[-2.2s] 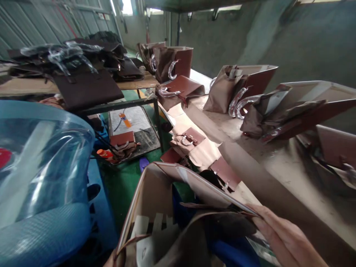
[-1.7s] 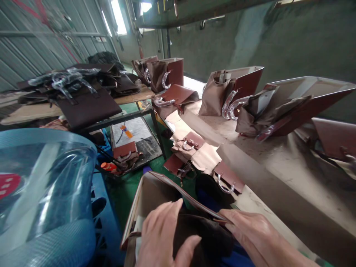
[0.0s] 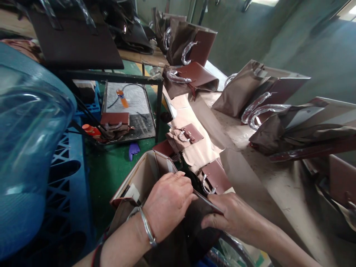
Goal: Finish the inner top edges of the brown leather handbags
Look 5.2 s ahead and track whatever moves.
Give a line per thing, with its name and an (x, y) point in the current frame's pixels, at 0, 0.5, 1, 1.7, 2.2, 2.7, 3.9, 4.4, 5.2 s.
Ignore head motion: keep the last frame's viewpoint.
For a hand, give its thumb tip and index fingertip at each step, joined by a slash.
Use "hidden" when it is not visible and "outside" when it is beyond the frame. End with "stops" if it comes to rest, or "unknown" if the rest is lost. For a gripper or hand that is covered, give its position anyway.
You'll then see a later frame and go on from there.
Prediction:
brown leather handbag with fabric lining: (170, 217) (172, 211) (172, 213) (176, 211) (175, 207) (181, 206) (182, 205) (199, 219) (192, 220)
left hand: (196, 195)/(192, 196) (204, 215)/(202, 213) (197, 194)/(189, 201) (196, 189)/(190, 192) (188, 176)/(183, 176) (190, 173)/(183, 173) (190, 173)/(187, 172) (201, 187)/(190, 192) (188, 186)/(186, 172)
right hand: (199, 221)/(211, 216) (203, 215)/(207, 208) (203, 214)/(207, 210) (207, 199)/(218, 214) (211, 204)/(221, 217) (211, 201)/(222, 213) (214, 202)/(229, 215) (228, 204)/(227, 208) (208, 201)/(212, 207)

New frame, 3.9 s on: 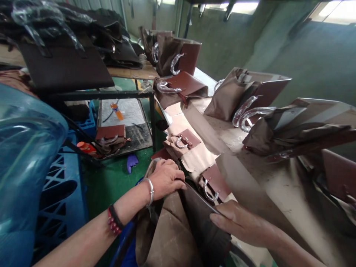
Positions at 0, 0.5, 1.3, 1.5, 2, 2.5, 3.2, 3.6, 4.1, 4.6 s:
brown leather handbag with fabric lining: (179, 221) (196, 236) (190, 238) (184, 240) (181, 242) (182, 242) (180, 230) (181, 226) (204, 243) (203, 251)
left hand: (186, 185)/(183, 184) (195, 201)/(185, 208) (182, 201)/(180, 187) (176, 233)/(163, 227) (138, 220)/(140, 212) (159, 192)/(155, 195) (164, 181)/(156, 188) (170, 175)/(164, 178) (176, 192)/(165, 199) (172, 194)/(157, 198)
right hand: (211, 214)/(228, 226) (226, 216)/(226, 219) (205, 215)/(210, 220) (203, 211)/(209, 216) (207, 218)/(215, 226) (211, 228)/(210, 232) (209, 219)/(205, 224) (212, 220)/(205, 221) (249, 241)/(228, 238) (229, 238)/(222, 218)

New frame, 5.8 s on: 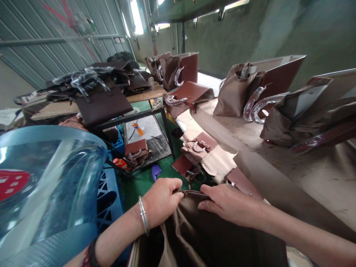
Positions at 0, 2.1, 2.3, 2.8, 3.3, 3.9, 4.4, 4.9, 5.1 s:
brown leather handbag with fabric lining: (206, 237) (203, 261) (193, 245) (187, 238) (199, 242) (202, 243) (204, 241) stops
left hand: (183, 194)/(176, 199) (141, 265)/(152, 234) (148, 253)/(160, 224) (147, 237)/(158, 208) (152, 231)/(160, 207) (153, 225)/(157, 210) (152, 224)/(156, 209) (154, 224)/(159, 209) (155, 225)/(159, 209)

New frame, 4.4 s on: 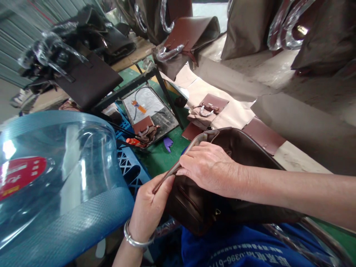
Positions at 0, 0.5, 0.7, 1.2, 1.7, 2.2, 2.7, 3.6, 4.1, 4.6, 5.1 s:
left hand: (174, 179)/(175, 168) (176, 179)/(177, 167) (176, 179)/(177, 167) (174, 178)/(174, 168) (177, 179)/(176, 170) (177, 175)/(180, 168) (191, 161)/(193, 167) (194, 166)/(197, 168) (205, 148)/(213, 146) (208, 151)/(214, 151) (214, 155)/(216, 151)
right hand: (177, 171)/(187, 170) (178, 171)/(189, 171) (177, 171)/(189, 170) (189, 159)/(196, 158) (191, 157)/(199, 154) (189, 155)/(195, 156) (193, 154)/(195, 148) (198, 144)/(200, 145) (206, 146)/(203, 140) (213, 139)/(216, 140) (211, 139)/(215, 135)

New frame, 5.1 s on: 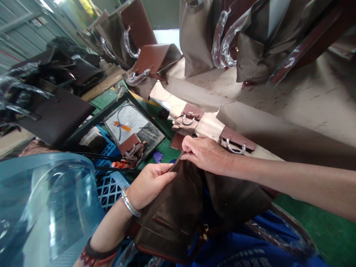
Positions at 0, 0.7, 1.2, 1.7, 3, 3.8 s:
left hand: (181, 175)/(187, 168) (181, 159)/(190, 155) (179, 161)/(187, 156) (181, 165)/(189, 159) (184, 162)/(188, 161) (185, 162)/(189, 160)
right hand: (181, 157)/(185, 152) (184, 157)/(181, 152) (194, 152)/(190, 150) (190, 160)/(192, 158) (190, 161)/(189, 158) (191, 152)/(193, 152)

